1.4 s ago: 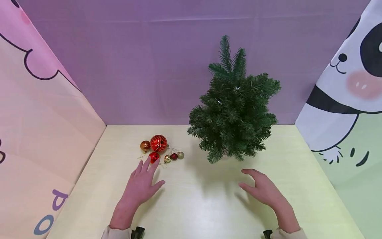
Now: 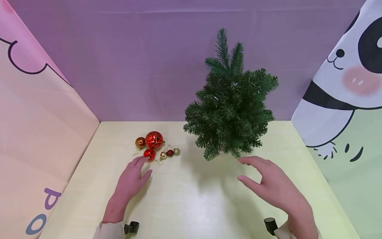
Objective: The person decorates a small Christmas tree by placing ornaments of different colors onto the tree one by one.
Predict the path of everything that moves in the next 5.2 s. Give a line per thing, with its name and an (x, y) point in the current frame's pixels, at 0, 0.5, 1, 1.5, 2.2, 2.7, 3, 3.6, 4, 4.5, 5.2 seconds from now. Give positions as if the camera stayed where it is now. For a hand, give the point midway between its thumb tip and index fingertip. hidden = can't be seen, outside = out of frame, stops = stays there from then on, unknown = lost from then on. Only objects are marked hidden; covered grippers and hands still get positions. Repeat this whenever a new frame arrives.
left hand: (146, 163) (149, 164) (150, 164) (151, 167) (150, 166) (147, 165) (148, 164) (147, 163) (146, 162) (139, 155) (143, 151)
right hand: (232, 168) (245, 155) (249, 134) (252, 104) (260, 80) (249, 77) (251, 74) (234, 83) (233, 86) stops

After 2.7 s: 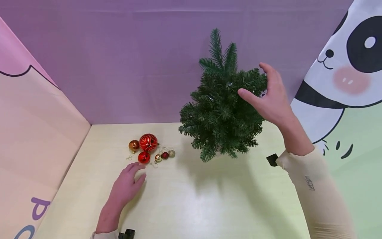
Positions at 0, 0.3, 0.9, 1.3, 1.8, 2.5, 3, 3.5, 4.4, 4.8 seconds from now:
left hand: (142, 169) (143, 168) (142, 167) (141, 166) (133, 159) (137, 155) (142, 153) stops
right hand: (244, 77) (245, 73) (229, 83) (228, 86) (228, 86) (229, 88) stops

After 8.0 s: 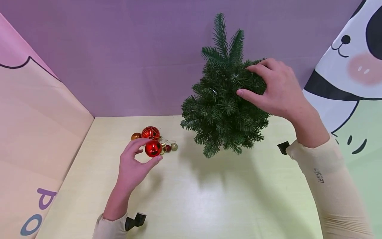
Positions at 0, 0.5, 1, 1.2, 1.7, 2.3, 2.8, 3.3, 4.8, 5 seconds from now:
plain shiny red ball ornament: (153, 149) (158, 142) (164, 136) (166, 135) (169, 132) (171, 132) (175, 130) (174, 130) (182, 126) (182, 126)
left hand: (153, 147) (158, 142) (164, 137) (165, 136) (169, 133) (171, 132) (175, 131) (174, 130) (182, 126) (182, 125)
right hand: (238, 83) (238, 83) (238, 83) (237, 82) (236, 82) (235, 82) (236, 80) (245, 78) (216, 135) (208, 139)

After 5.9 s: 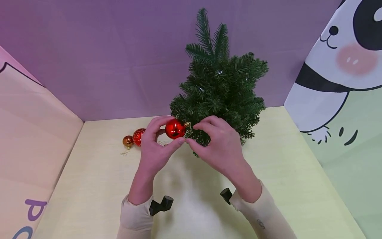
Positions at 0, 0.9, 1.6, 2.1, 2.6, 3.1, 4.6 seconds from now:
plain shiny red ball ornament: (175, 129) (174, 131) (173, 138) (179, 142) (180, 144) (189, 147) (188, 149)
left hand: (175, 127) (175, 130) (173, 137) (177, 142) (179, 144) (176, 142) (180, 138)
right hand: (186, 134) (191, 129) (189, 126) (188, 127) (188, 131) (185, 134) (187, 138)

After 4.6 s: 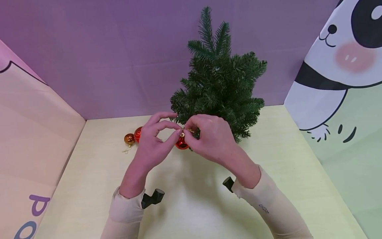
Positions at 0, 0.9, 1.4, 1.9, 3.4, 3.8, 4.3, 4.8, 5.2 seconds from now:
plain shiny red ball ornament: (183, 141) (184, 127) (185, 122) (184, 121) (184, 120) (184, 122) stops
left hand: (176, 130) (176, 115) (178, 111) (179, 107) (179, 105) (179, 106) stops
right hand: (182, 131) (185, 117) (185, 111) (186, 107) (187, 106) (187, 107) (187, 108) (186, 110) (195, 111)

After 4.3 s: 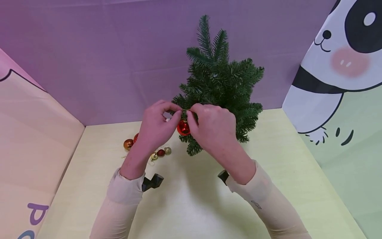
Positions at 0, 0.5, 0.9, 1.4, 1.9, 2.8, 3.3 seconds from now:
left hand: (177, 113) (178, 111) (178, 113) (174, 112) (167, 115) (154, 131) (144, 142)
right hand: (186, 113) (185, 115) (194, 116) (234, 85) (243, 71) (237, 68) (231, 73)

